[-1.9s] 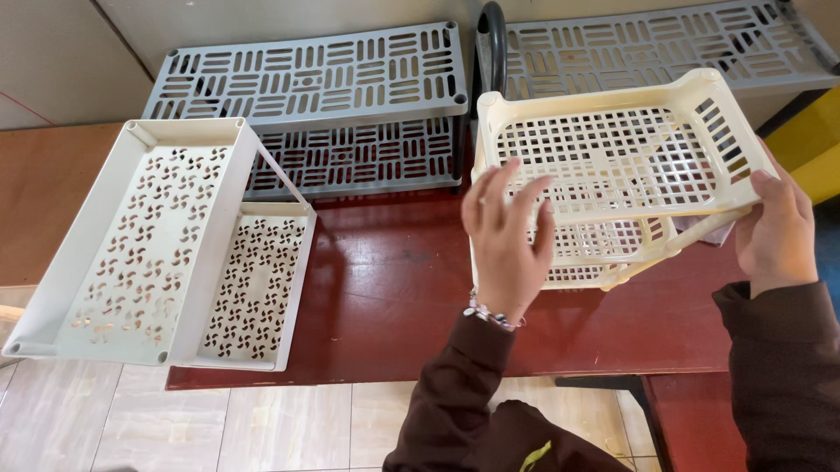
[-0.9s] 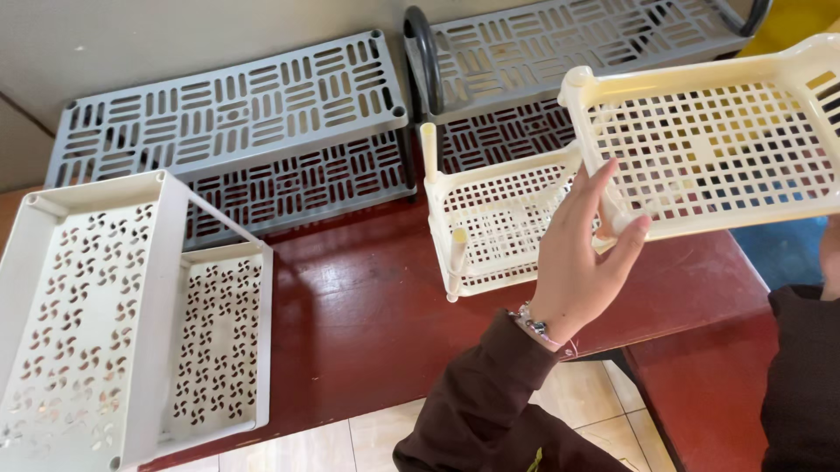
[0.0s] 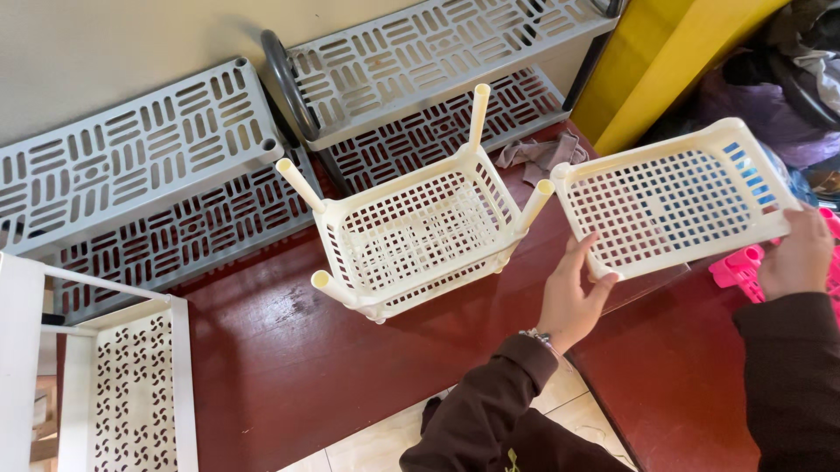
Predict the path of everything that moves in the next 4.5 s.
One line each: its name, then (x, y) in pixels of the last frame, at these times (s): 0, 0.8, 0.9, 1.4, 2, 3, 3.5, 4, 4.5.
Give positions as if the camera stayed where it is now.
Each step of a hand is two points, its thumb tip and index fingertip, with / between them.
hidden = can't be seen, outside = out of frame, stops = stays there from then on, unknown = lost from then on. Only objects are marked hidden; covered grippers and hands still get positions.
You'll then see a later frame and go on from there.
cream lattice basket tray: (669, 203) (591, 243) stops
left hand: (613, 276)/(594, 233) (550, 296)/(518, 258) (548, 298)/(517, 260) (553, 283)/(545, 250) (422, 325)/(411, 297) (335, 304)/(332, 287) (336, 294)/(318, 294) (335, 304)/(325, 289) (329, 300)/(313, 290)
right hand: (794, 217)/(786, 204) (667, 245)/(677, 232) (665, 248)/(675, 233) (642, 216)/(648, 199) (478, 256)/(485, 251) (370, 315)/(364, 298) (383, 311)/(378, 295) stops

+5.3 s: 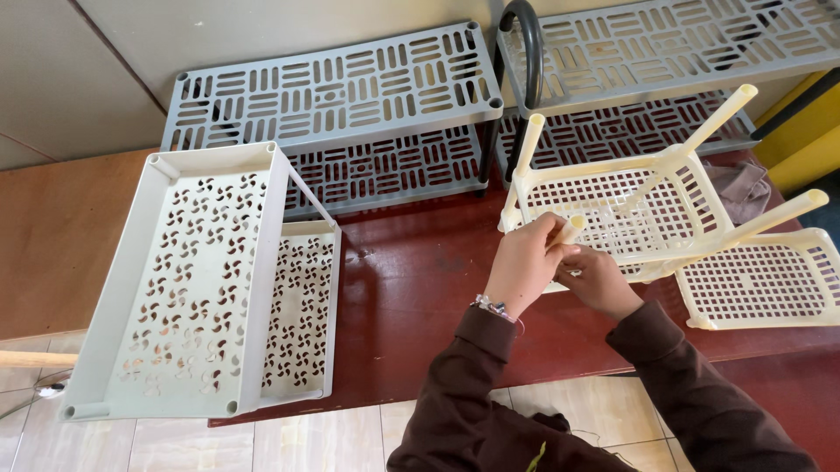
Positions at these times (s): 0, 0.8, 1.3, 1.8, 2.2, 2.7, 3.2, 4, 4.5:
cream plastic rod: (567, 235) (571, 226) (567, 211) (719, 261) (794, 294) (763, 307) stops
left hand: (578, 248)/(562, 232) (592, 238)/(552, 238) (564, 204)/(546, 185) (708, 263)/(689, 251) (771, 304)/(766, 287) (733, 285)/(732, 304) (769, 286)/(737, 271) (795, 225)/(799, 181) (792, 220)/(781, 207)
right hand: (556, 275)/(557, 264) (558, 277)/(559, 262) (596, 244)/(584, 222) (759, 266)/(752, 252) outside (796, 306)/(798, 301) (822, 293)/(814, 288) (730, 247)/(715, 234) (715, 251)/(705, 245)

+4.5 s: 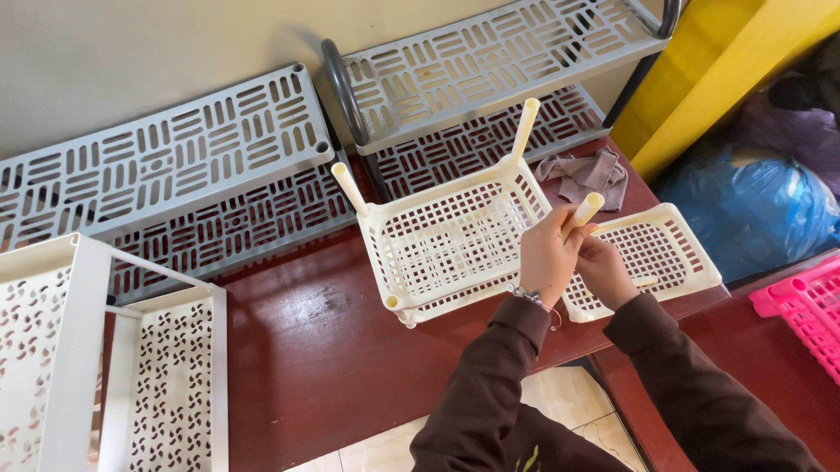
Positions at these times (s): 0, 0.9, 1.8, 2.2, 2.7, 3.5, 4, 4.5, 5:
cream plastic rod: (580, 218) (579, 219) (583, 216) (597, 210) (624, 233) (635, 272) (636, 269) (636, 269) hidden
left hand: (590, 225)/(581, 214) (578, 228)/(585, 208) (596, 229)/(569, 220) (603, 218)/(605, 192) (627, 240)/(626, 225) (600, 264)/(595, 263) (624, 264)/(600, 259) (559, 189)/(560, 173) (528, 147)/(511, 111)
right hand: (564, 253)/(558, 248) (563, 257)/(557, 250) (564, 258)/(558, 250) (565, 255)/(560, 251) (673, 229)/(652, 225) (662, 273)/(666, 269) (674, 261)/(667, 246) (577, 202)/(572, 187) (523, 171)/(520, 160)

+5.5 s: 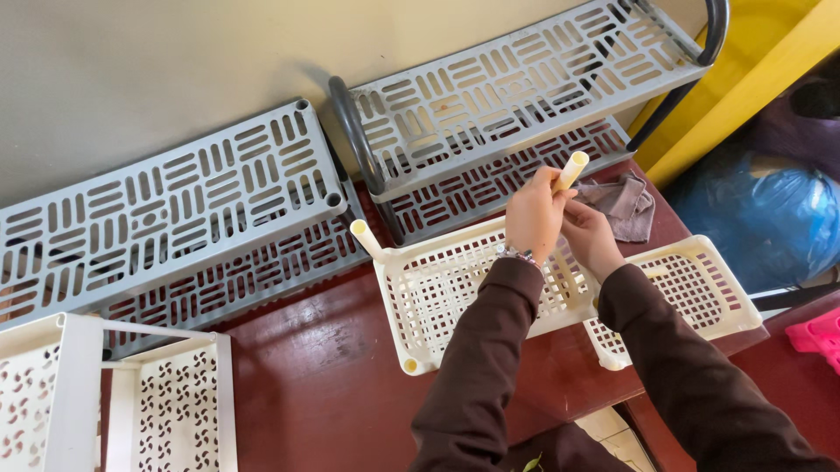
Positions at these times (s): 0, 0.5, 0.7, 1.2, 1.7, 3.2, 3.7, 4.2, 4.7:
cream plastic rod: (567, 177) (567, 174) (566, 174) (567, 174) (569, 173) (577, 196) (672, 292) (663, 320) (659, 319)
left hand: (572, 188)/(559, 178) (567, 186)/(567, 170) (576, 184)/(553, 179) (565, 185)/(561, 176) (567, 183)/(567, 167) (581, 198)/(548, 176) (675, 309)/(651, 289) (650, 316)/(639, 320) (670, 312)/(652, 286)
right hand: (554, 217)/(550, 203) (550, 215)/(544, 206) (552, 215)/(546, 204) (550, 218)/(546, 208) (552, 216)/(546, 205) (628, 194)/(602, 188) (706, 280)/(706, 279) (693, 312)/(687, 309) (703, 277)/(704, 259)

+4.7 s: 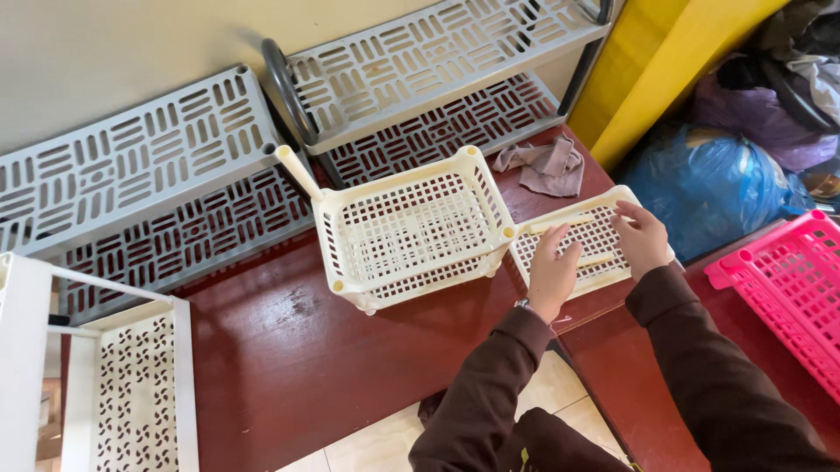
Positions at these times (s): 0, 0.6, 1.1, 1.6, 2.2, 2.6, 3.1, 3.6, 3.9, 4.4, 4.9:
cream tiered basket rack: (412, 226) (418, 226) (401, 237) (427, 226) (426, 228) (426, 227) (430, 226) (429, 227) (436, 228) (423, 227) (423, 227)
cream plastic rod: (299, 172) (299, 172) (299, 202) (312, 189) (314, 188) (310, 189) (305, 186) (305, 181) (317, 163) (369, 197) (571, 200)
left hand: (577, 245)/(566, 225) (354, 255)/(319, 230) (306, 225)/(261, 203) (291, 199)/(288, 185) (299, 200)/(293, 186) (299, 196)/(285, 189) (295, 188)/(275, 195) (299, 185)/(278, 190) (301, 173)/(294, 157) (332, 200)/(315, 183) (517, 209)/(528, 200)
right hand: (615, 218)/(618, 204) (500, 218)/(496, 185) (382, 236)/(389, 197) (339, 260)/(334, 219) (340, 261)/(335, 221) (339, 260)/(335, 221) (341, 260)/(341, 221) (339, 260)/(340, 221) (347, 260)/(345, 223) (406, 216)/(394, 197) (614, 201)/(612, 177)

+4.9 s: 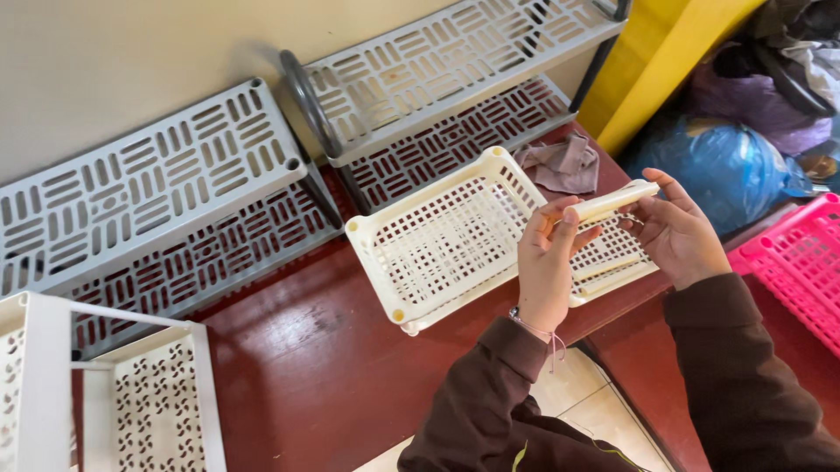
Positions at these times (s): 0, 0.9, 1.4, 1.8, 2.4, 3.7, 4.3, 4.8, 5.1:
cream tiered basket rack: (449, 236) (449, 236) (449, 236) (449, 236) (464, 234) (460, 232) (463, 234) (465, 232) (472, 229)
cream plastic rod: (610, 202) (613, 262) (598, 243) stops
left hand: (568, 214)/(576, 204) (585, 251)/(585, 253) (598, 249)/(580, 231) (508, 271)/(501, 244) (386, 302)/(367, 288) (399, 315)/(413, 302) (333, 269)/(347, 257) (350, 238)/(362, 229) (348, 244)/(362, 234)
right hand: (653, 201)/(649, 177) (645, 255)/(636, 250) (646, 194)/(641, 180) (522, 228)/(512, 214) (416, 331)/(397, 308) (402, 323)/(393, 308) (397, 326)/(394, 311) (363, 305)/(368, 275) (365, 291)/(350, 239)

